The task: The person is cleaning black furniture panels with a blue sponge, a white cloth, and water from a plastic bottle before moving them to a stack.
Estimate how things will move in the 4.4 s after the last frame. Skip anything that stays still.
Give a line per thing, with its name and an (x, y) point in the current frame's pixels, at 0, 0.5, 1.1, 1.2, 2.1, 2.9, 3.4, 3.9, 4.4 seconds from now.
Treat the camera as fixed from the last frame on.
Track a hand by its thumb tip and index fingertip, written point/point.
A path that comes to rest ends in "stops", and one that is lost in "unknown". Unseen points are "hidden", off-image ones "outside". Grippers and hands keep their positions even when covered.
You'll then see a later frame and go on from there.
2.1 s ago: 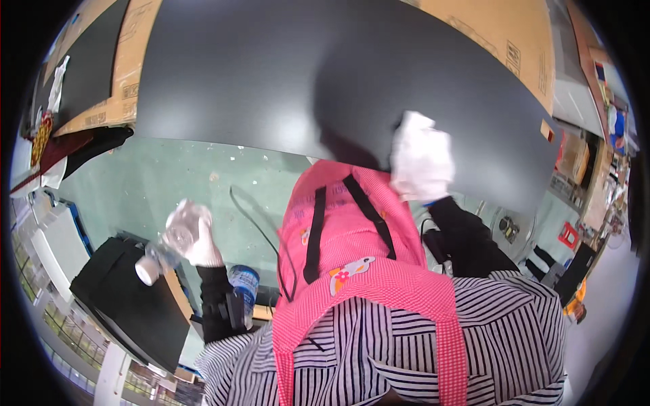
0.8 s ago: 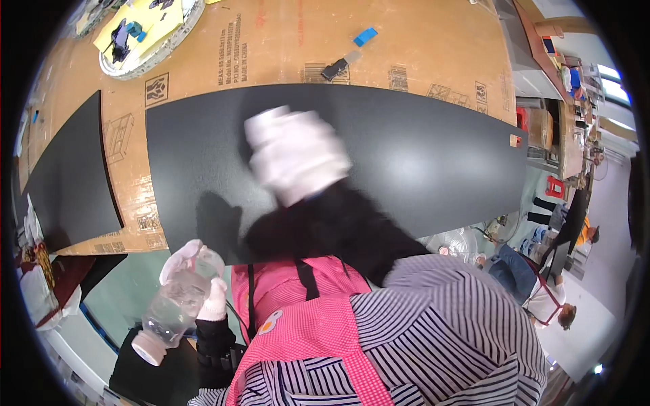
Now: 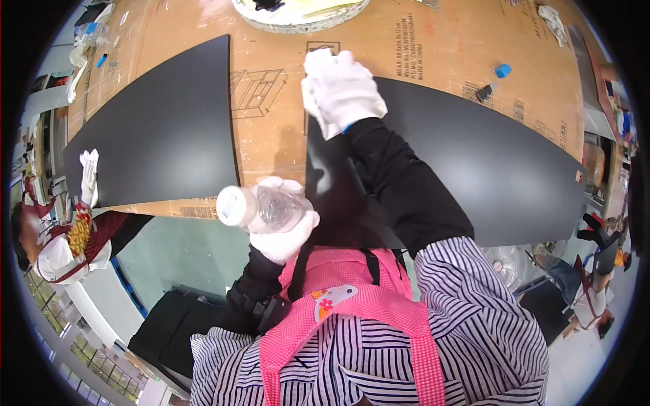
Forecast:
clear plastic bottle with white cap: (266, 209) (269, 178) (311, 155) (309, 160) (272, 158) (236, 130) (244, 122) stops
white cloth: (327, 93) (330, 119) (379, 96) (382, 97) (364, 135) (314, 125) (322, 97) (327, 124) (327, 106)
left hand: (308, 220)/(279, 183) (287, 202)/(270, 170) (317, 145)/(323, 155) (314, 149)/(321, 159) (287, 183)/(262, 150) (258, 134)/(237, 118) stops
right hand: (316, 82)/(326, 71) (319, 116)/(322, 103) (377, 76)/(392, 67) (378, 76)/(393, 68) (356, 121)/(358, 94) (300, 101)/(305, 93) (307, 81)/(315, 71) (309, 92)/(319, 87) (310, 80)/(319, 73)

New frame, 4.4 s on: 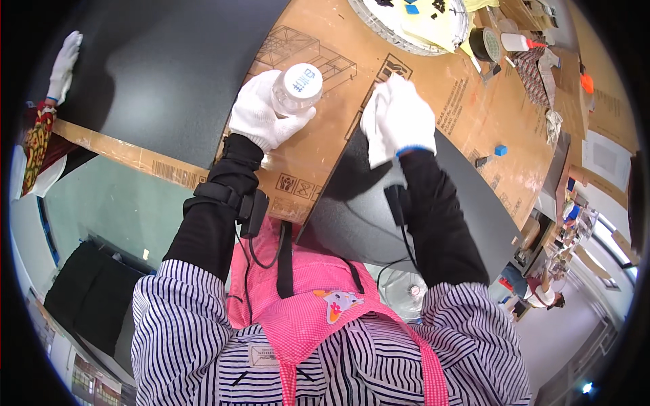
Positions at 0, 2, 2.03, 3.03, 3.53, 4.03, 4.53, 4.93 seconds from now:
clear plastic bottle with white cap: (295, 91) (302, 83) (307, 82) (299, 88) (297, 79) (296, 80) (280, 85) (263, 95)
white cloth: (379, 122) (336, 200) (332, 215) (321, 205) (367, 121) (372, 122) (389, 102) (355, 162)
left hand: (309, 112)/(290, 84) (312, 107)/(293, 78) (311, 106)/(292, 78) (305, 107)/(299, 82) (312, 106)/(294, 74) (313, 109)/(297, 79) (308, 110)/(289, 81) (285, 112)/(274, 82)
right hand: (380, 92)/(387, 89) (330, 177)/(338, 169) (317, 205)/(324, 196) (307, 192)/(310, 186) (360, 102)/(371, 94) (389, 99)/(378, 96) (391, 85)/(397, 76) (344, 148)/(343, 136)

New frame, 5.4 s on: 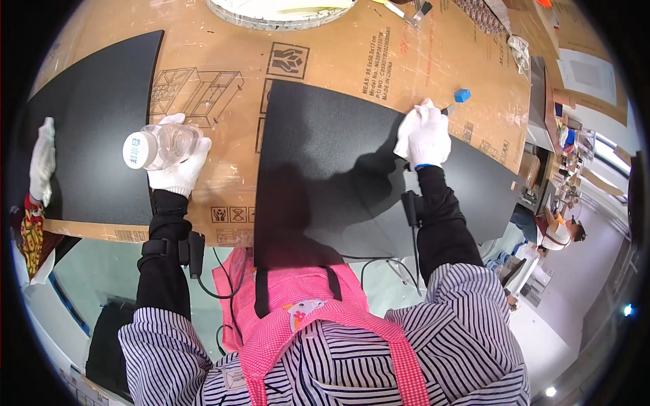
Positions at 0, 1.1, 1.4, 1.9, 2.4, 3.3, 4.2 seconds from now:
clear plastic bottle with white cap: (167, 145) (166, 155) (174, 149) (190, 119) (205, 110) (206, 115) (157, 129)
white cloth: (412, 132) (339, 123) (360, 117) (269, 193) (270, 195) (379, 125) (417, 136)
left hand: (199, 141)/(182, 118) (199, 148)/(178, 124) (205, 147)/(180, 121) (214, 136)/(190, 118) (211, 135)/(194, 119) (218, 132)/(188, 109) (201, 132)/(180, 115)
right hand: (415, 115)/(417, 110) (330, 113)/(332, 100) (364, 107)/(365, 89) (251, 182)/(251, 176) (249, 188)/(250, 181) (377, 99)/(373, 85) (421, 120)/(426, 116)

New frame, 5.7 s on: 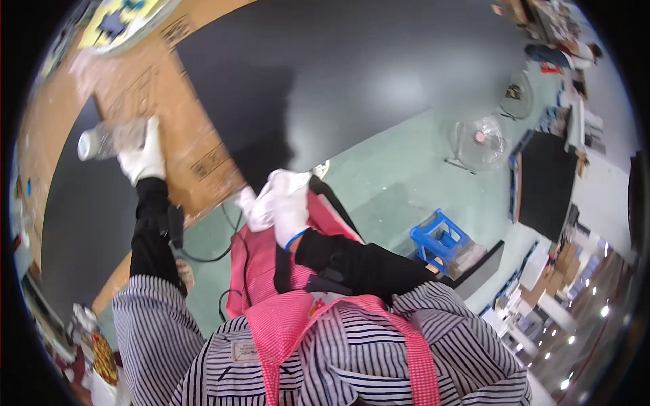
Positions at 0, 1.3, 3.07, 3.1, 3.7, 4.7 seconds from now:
clear plastic bottle with white cap: (116, 138) (396, 30) (399, 37) (398, 38) (385, 7) (378, 3)
white cloth: (264, 205) (456, 93) (488, 28) (482, 27) (508, 76) (495, 83)
left hand: (154, 121)/(135, 121) (418, 44)/(399, 25) (409, 40)/(399, 23) (410, 40)/(399, 23) (402, 20)/(388, 8) (402, 18)/(383, 9)
right hand: (276, 177)/(278, 173) (458, 84)/(460, 84) (484, 13)/(482, 9) (479, 12)/(478, 7) (510, 66)/(509, 62) (487, 71)/(485, 70)

